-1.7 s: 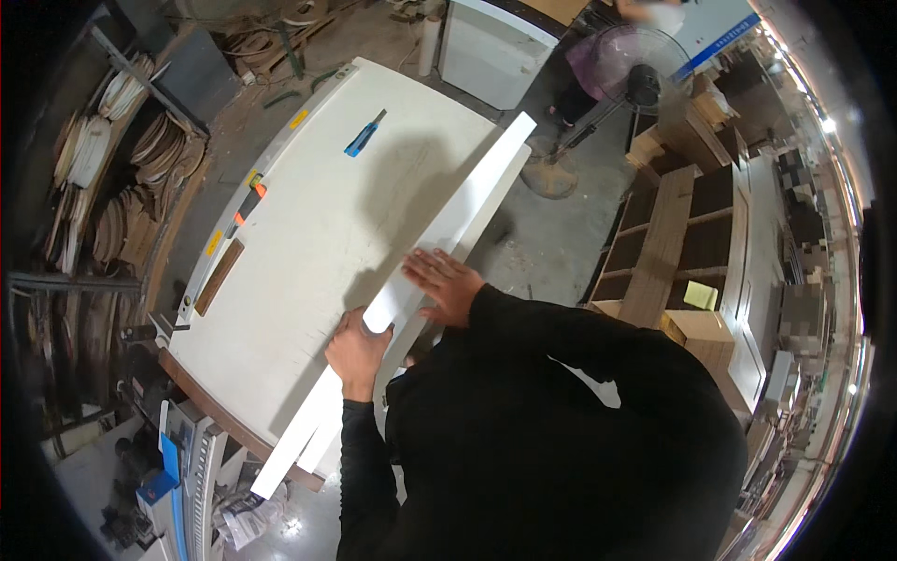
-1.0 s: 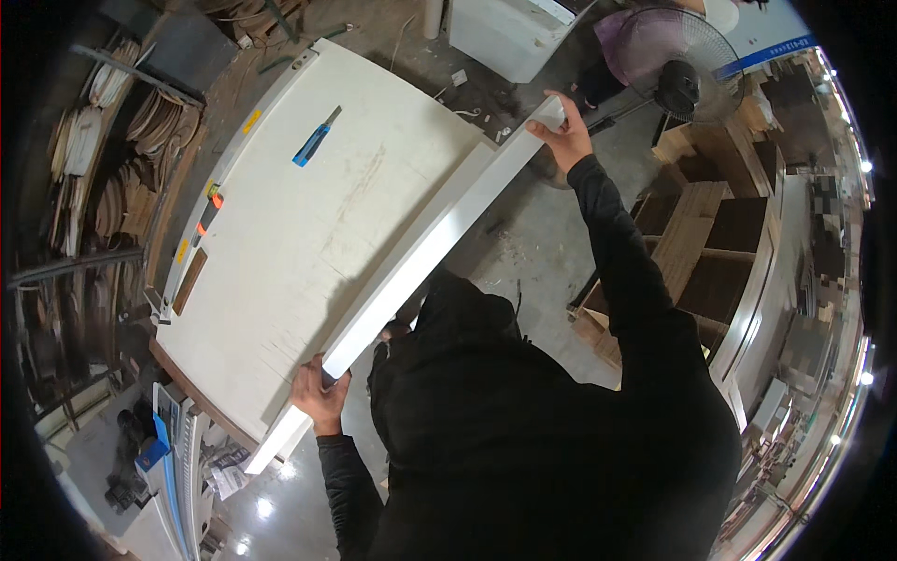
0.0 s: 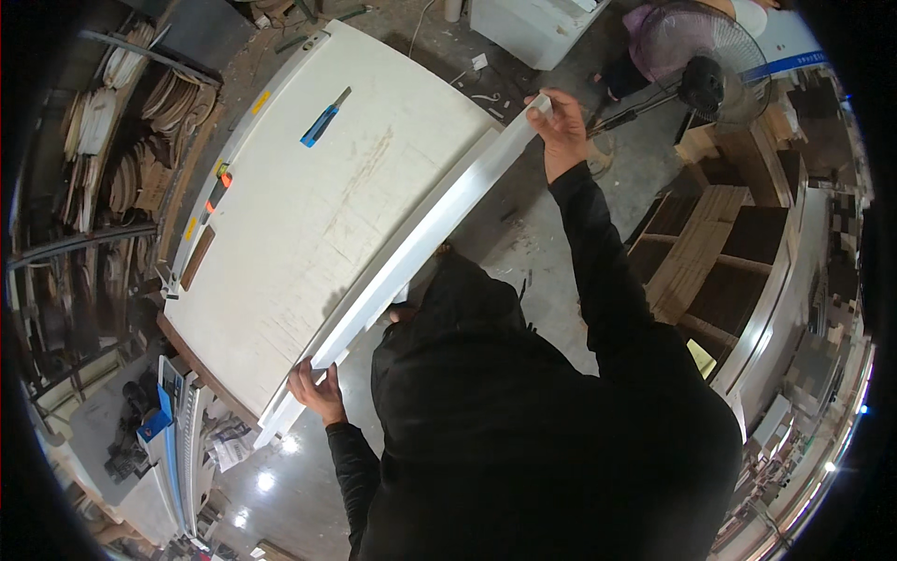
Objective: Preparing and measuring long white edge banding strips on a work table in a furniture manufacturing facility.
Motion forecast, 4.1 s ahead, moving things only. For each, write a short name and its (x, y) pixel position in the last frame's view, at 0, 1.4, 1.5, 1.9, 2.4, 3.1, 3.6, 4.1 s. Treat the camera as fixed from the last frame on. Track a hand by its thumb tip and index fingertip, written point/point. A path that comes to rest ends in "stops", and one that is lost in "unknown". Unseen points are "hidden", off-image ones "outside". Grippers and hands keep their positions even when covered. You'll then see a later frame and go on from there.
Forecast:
long white strip: (412, 252) (388, 277) (386, 281) (385, 271) (378, 292) (384, 280) (363, 311) (372, 297)
left hand: (333, 361)/(309, 358) (337, 351)/(315, 330) (338, 343)/(317, 321) (305, 350)/(278, 346) (266, 416)/(273, 419) (274, 403)/(273, 405) (281, 424)/(266, 414) (270, 410)/(248, 392)
right hand: (529, 114)/(544, 94) (518, 146)/(496, 126) (522, 144)/(500, 123) (541, 105)/(541, 77) (521, 116)/(538, 105) (538, 95)/(556, 70) (438, 230)/(394, 189) (433, 273)/(420, 222)

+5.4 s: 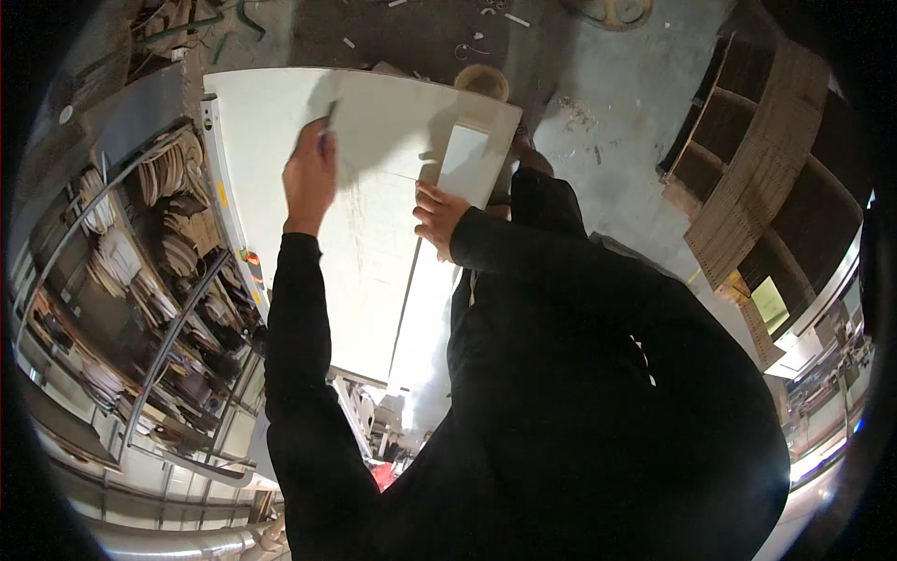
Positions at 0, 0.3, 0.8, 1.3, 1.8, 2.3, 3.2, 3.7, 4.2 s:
long white strip: (437, 252) (437, 252) (437, 252) (437, 252) (437, 252) (437, 252) (460, 238) (446, 249) (434, 244)
blue utility knife: (327, 126) (387, 110) (390, 111) (393, 116) (396, 119) (370, 110) (327, 149) stops
left hand: (331, 138)/(327, 122) (418, 127)/(438, 113) (423, 125)/(432, 113) (422, 133)/(438, 120) (423, 133)/(442, 120) (406, 111)/(415, 98) (437, 329)/(403, 323) (426, 314)/(408, 309) (424, 306)/(399, 299)
right hand: (444, 257)/(430, 225) (434, 258)/(423, 231) (427, 248)/(424, 236) (427, 248)/(422, 232) (425, 248)/(422, 232) (433, 257)/(425, 230) (489, 119)/(497, 77) (504, 52)/(504, 43) (495, 36)/(493, 29)

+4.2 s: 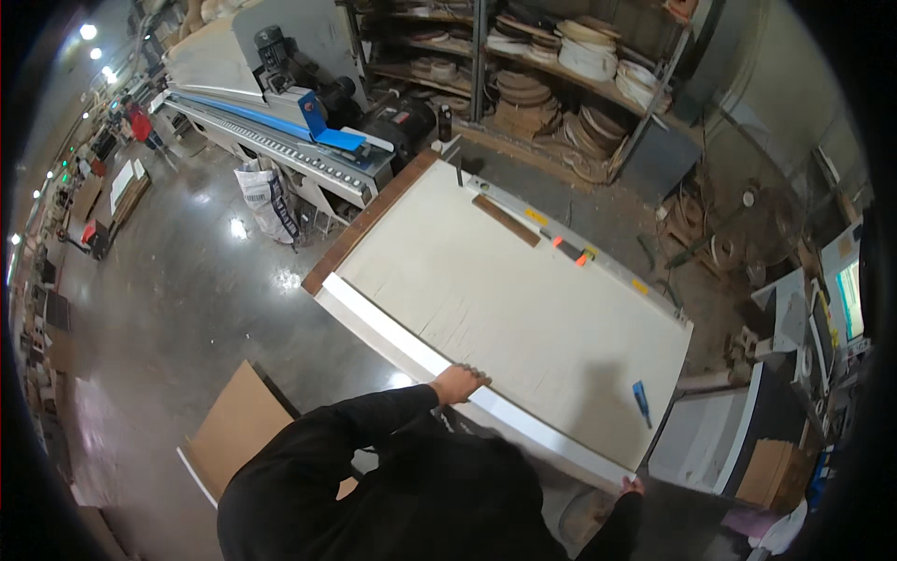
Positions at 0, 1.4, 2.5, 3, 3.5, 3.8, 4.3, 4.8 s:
long white strip: (479, 396) (465, 381) (472, 395) (472, 396) (484, 403) (483, 415) (467, 457) (340, 487)
left hand: (469, 396)/(488, 378) (453, 375)/(464, 365) (349, 280)/(337, 281) (347, 282)/(331, 283) (351, 282)/(338, 283) (316, 304)/(308, 306) (256, 424)/(254, 430) (252, 536)/(259, 541)
right hand: (623, 476)/(626, 475) (607, 480)/(621, 459) (630, 483)/(633, 485) (627, 480)/(629, 486) (629, 487)/(627, 494) (628, 474)/(636, 475) (657, 421)/(659, 418) (561, 269)/(562, 272)

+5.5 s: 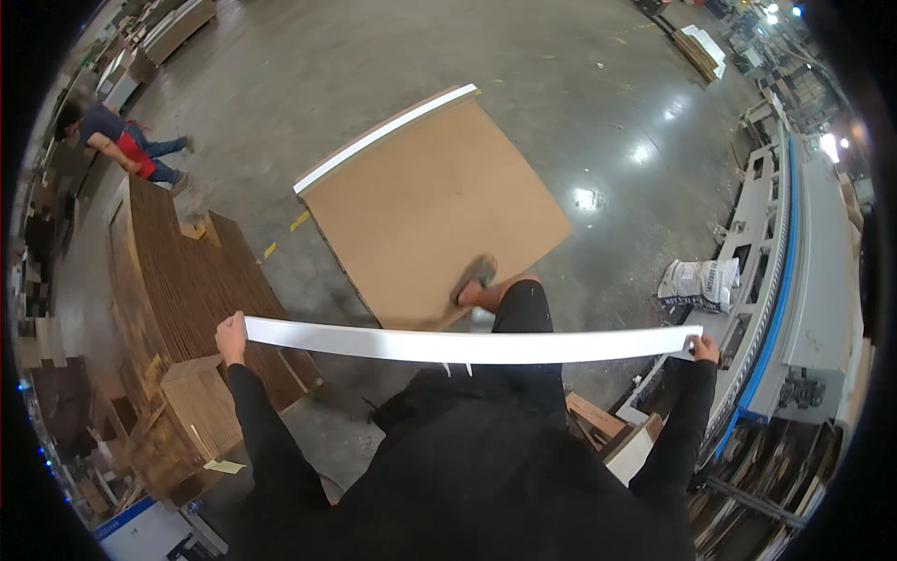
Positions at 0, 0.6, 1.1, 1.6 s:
long white strip: (469, 348) (471, 182) (409, 118) (390, 128)
long white strip: hidden (465, 175) (404, 115) (387, 125)
left hand: (238, 312)/(239, 326) (221, 291)/(227, 301) (216, 234)/(219, 244) (250, 208)/(254, 210)
right hand: (692, 336)/(693, 337) (639, 130)/(638, 131) (573, 59)/(574, 63) (539, 70)/(541, 74)

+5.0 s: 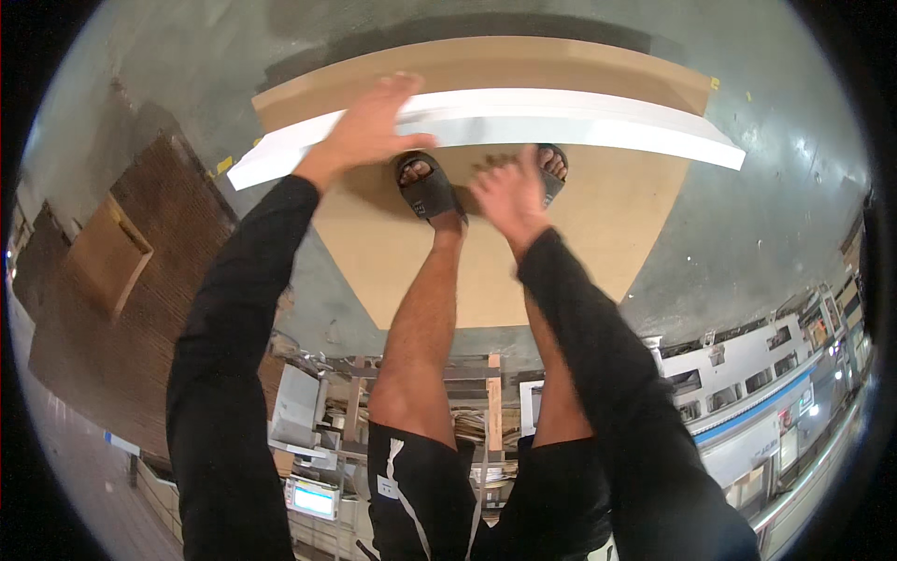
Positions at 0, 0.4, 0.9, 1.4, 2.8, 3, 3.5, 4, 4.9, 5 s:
long white strip: (491, 129) (532, 111) (546, 113) (528, 111) (464, 120) (464, 116) (471, 114) (482, 111) (422, 210) (422, 210)
left hand: (431, 139)/(416, 80) (563, 128)/(527, 94) (555, 132)/(526, 99) (549, 135)/(518, 101) (355, 167)/(341, 121) (354, 167)/(339, 120) (256, 177)/(243, 146) (260, 173)/(251, 146) (377, 415)/(367, 391) (378, 432)/(370, 407)
right hand: (532, 147)/(492, 148) (562, 141)/(515, 110) (561, 142)/(511, 114) (549, 130)/(518, 107) (356, 130)/(347, 139) (359, 128)/(343, 137) (494, 198)/(506, 181) (609, 224)/(614, 210) (697, 326)/(686, 306) (713, 327)/(698, 299)

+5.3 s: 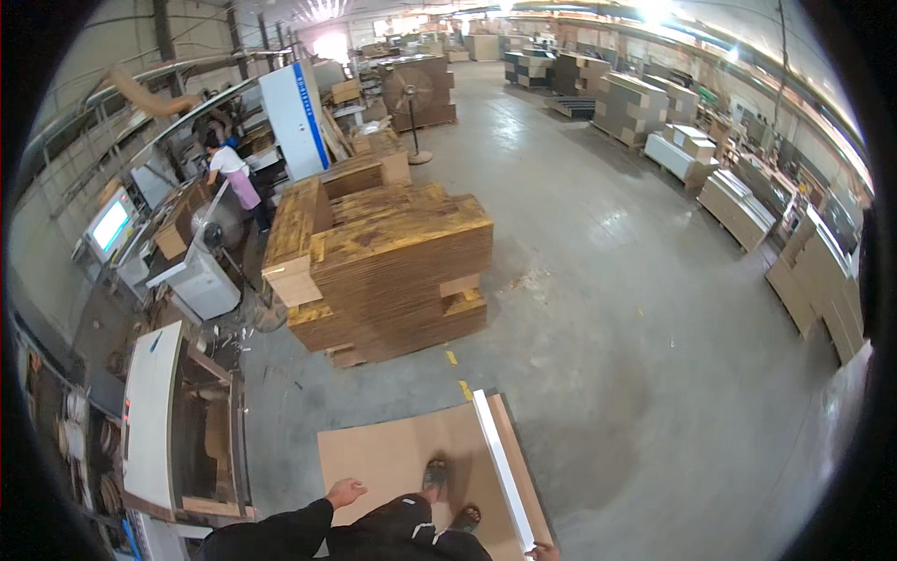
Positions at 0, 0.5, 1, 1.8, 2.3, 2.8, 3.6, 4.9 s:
left hand: (368, 490)/(361, 485) (332, 525)/(334, 524) (328, 560)/outside (289, 528)/(299, 532) (256, 524)/(260, 525) (271, 534)/(275, 533) (174, 483)/(169, 490) (183, 477)/(180, 498)
right hand: (535, 547)/(533, 540) (526, 535)/(526, 532) (462, 486)/(461, 488) (412, 463)/(410, 473) (342, 421)/(344, 423) (335, 407)/(339, 411) (204, 397)/(206, 398) (181, 420)/(168, 404)

